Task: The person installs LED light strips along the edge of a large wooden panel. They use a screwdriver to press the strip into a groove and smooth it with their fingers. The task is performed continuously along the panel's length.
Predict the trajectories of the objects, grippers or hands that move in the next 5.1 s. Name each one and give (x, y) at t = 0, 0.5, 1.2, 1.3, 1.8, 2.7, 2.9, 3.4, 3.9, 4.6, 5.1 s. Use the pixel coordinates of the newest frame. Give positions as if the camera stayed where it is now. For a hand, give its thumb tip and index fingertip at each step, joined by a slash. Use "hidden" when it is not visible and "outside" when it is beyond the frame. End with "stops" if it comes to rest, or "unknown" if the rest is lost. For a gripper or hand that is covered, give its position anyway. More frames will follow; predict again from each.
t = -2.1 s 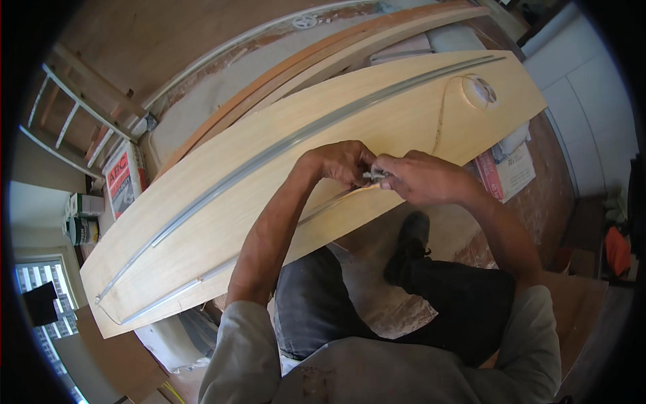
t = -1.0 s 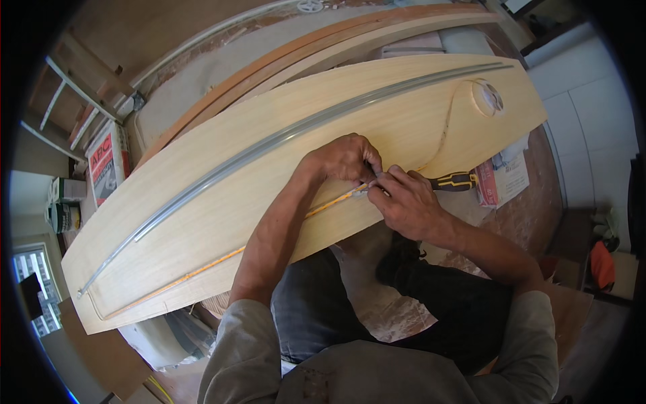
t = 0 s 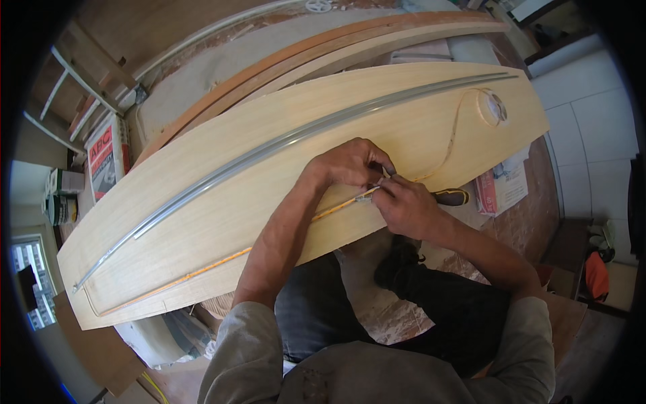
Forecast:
black and yellow screwdriver: (440, 197) (441, 186) (437, 183) (436, 182) (432, 182) (423, 173) (419, 169) (425, 169) (438, 177) stops
slim silver utility knife: (365, 198) (376, 186) (363, 174) (361, 173) (354, 177) (354, 181) (345, 179) (348, 168) (359, 166) (352, 164) (358, 163)
orange LED light strip: (361, 195) (358, 197) (349, 197) (349, 197) (348, 198) (349, 197) (347, 197) (354, 192) (343, 195) (349, 189) (350, 191)
left hand: (379, 182)/(388, 176) (343, 204)/(341, 187) (338, 208)/(341, 201) (337, 209)/(341, 203) (334, 209)/(342, 199) (326, 214)/(346, 198) (324, 216)/(347, 198) (343, 202)/(348, 186) (344, 191)/(342, 186) (338, 190)/(339, 184) (340, 203)/(342, 192)
right hand: (381, 204)/(377, 193) (377, 196)/(379, 184) (361, 193)/(370, 183) (360, 194)/(368, 184) (359, 196)/(364, 187) (361, 196)/(365, 187) (361, 193)/(363, 185) (364, 187)/(368, 186) (357, 194)/(368, 184) (362, 190)/(364, 180) (362, 188)/(369, 179)

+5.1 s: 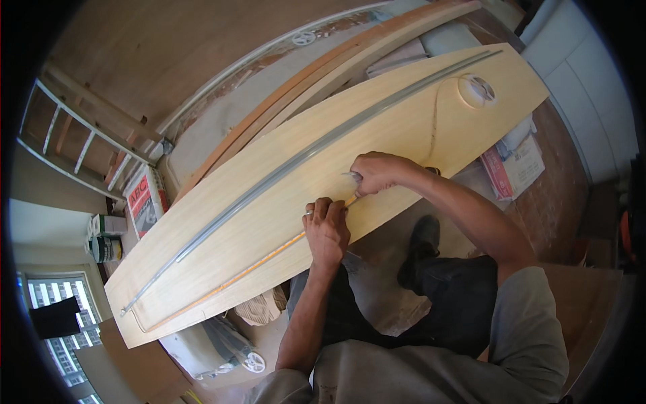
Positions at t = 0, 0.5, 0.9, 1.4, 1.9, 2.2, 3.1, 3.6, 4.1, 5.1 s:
black and yellow screwdriver: (431, 171) (407, 170) (405, 171) (404, 170) (404, 172) (402, 170) (421, 162) (422, 162) (425, 167) (416, 168)
slim silver utility knife: (354, 176) (364, 211) (362, 210) (359, 212) (359, 215) (360, 210) (369, 196) (371, 194) (371, 188) (353, 189)
right hand: (362, 197)/(368, 187) (368, 210)/(363, 203) (368, 207)/(360, 201) (370, 207)/(364, 203) (373, 209)/(365, 206) (365, 211)/(360, 203) (368, 198)/(372, 190) (370, 199)/(373, 189) (373, 197)/(372, 186) (360, 201)/(371, 198)

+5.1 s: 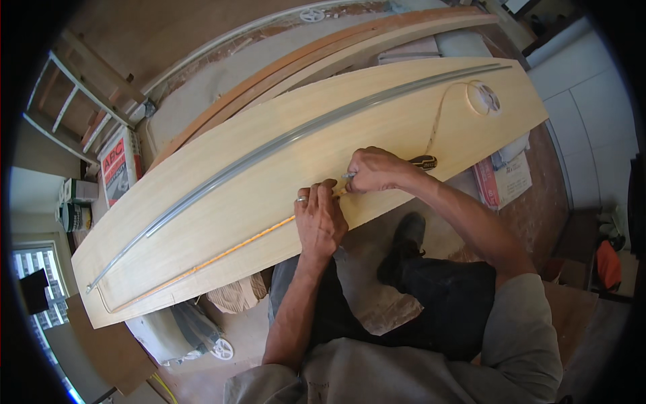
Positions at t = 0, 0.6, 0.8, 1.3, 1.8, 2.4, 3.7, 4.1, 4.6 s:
black and yellow screwdriver: (419, 163) (427, 158) (424, 158) (418, 158) (415, 158) (414, 156) (444, 175) (446, 185) (441, 179)
slim silver utility knife: (349, 175) (354, 173) (354, 173) (347, 175) (344, 176) (342, 173) (363, 195) (359, 187) (359, 189)
left hand: (333, 201)/(332, 183) (335, 203)/(342, 194) (336, 204)/(343, 196) (327, 202)/(333, 188) (335, 186)/(333, 180) (334, 187)/(335, 179) (357, 183)/(357, 180) (358, 184)/(359, 179) (361, 184)/(364, 179)
right hand: (355, 189)/(367, 187) (352, 189)/(367, 187) (355, 190)/(366, 186) (350, 189)/(367, 186) (350, 188)/(360, 185) (349, 191)/(358, 184) (386, 198)/(374, 188) stops

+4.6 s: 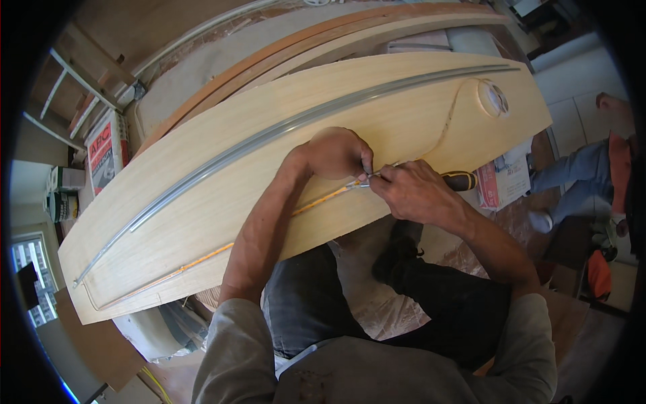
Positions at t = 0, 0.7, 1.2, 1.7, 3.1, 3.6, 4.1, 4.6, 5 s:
black and yellow screwdriver: (450, 181) (446, 178) (446, 171) (444, 173) (432, 173) (442, 155) (443, 160) (428, 159) (425, 158)
slim silver utility knife: (361, 185) (361, 177) (358, 177) (355, 178) (346, 179) (349, 172) (351, 164) (349, 159) (346, 157)
orange LED light strip: (343, 189) (341, 182) (343, 182) (342, 183) (339, 182) (351, 175) (345, 182) stops
left hand: (363, 179)/(367, 174) (334, 194)/(336, 179) stops
right hand: (391, 192)/(378, 178) (390, 185)/(382, 176) (388, 183)/(377, 175) (387, 186)/(371, 177) (374, 185)/(366, 177) (380, 175)/(375, 161) (371, 182)/(368, 173) (353, 179)/(367, 173) (358, 178)/(367, 174)

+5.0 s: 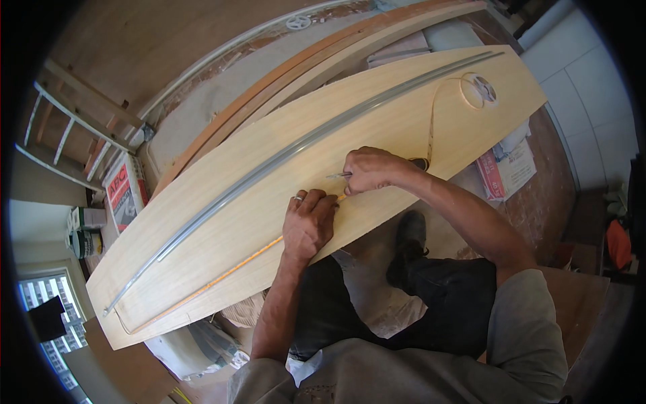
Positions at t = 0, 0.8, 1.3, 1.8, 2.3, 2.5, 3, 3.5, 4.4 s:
black and yellow screwdriver: (416, 164) (411, 165) (418, 165) (419, 163) (423, 158) (413, 158) (411, 159) (416, 159) (458, 163)
slim silver utility knife: (342, 175) (333, 173) (337, 168) (337, 165) (344, 161) (337, 163) (334, 163) (340, 160) (364, 188)
left hand: (333, 207)/(335, 198) (335, 196)/(334, 190) (334, 197)/(331, 190) (332, 192)/(329, 187) (333, 194)/(331, 187) (327, 192)/(327, 189) (325, 191)/(327, 189) (339, 182)/(340, 178) (349, 187)/(356, 183)
right hand: (356, 192)/(364, 187) (350, 191)/(357, 186) (355, 188)/(357, 181) (351, 188)/(354, 180) (354, 190)/(362, 179) (350, 190)/(356, 177) (349, 190)/(354, 178) (353, 188)/(357, 177) (373, 192)/(385, 187)

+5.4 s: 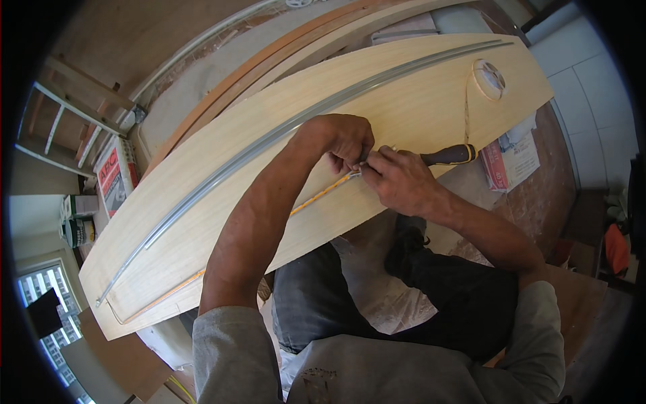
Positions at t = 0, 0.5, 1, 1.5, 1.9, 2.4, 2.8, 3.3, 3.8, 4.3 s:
black and yellow screwdriver: (436, 158) (435, 157) (435, 164) (433, 161) (451, 147) (449, 143) (448, 143) (447, 143) (432, 131) (420, 122)
slim silver utility knife: (355, 174) (355, 173) (353, 174) (356, 169) (383, 143) (384, 146) (370, 141) (362, 141) (355, 138) (344, 134)
orange LED light strip: (343, 180) (343, 179) (341, 180) (346, 174) (364, 165) (366, 164) (364, 165) (364, 166) (360, 167) (355, 165)
left hand: (350, 166)/(356, 164) (352, 166)/(356, 164) (351, 165)/(356, 166) (343, 169)/(350, 161) (349, 170)/(351, 165) (347, 171)/(354, 169) (343, 177)/(356, 167) (345, 179)/(356, 171) (341, 180)/(354, 170) (339, 173)/(347, 164)
right hand: (371, 180)/(368, 169) (370, 181)/(370, 170) (367, 183)/(368, 174) (375, 179)/(370, 170) (379, 162)/(387, 147) (380, 166)/(386, 148) (382, 162)/(388, 154) (381, 165)/(385, 157) (383, 154)/(384, 153) (368, 157)/(367, 146)

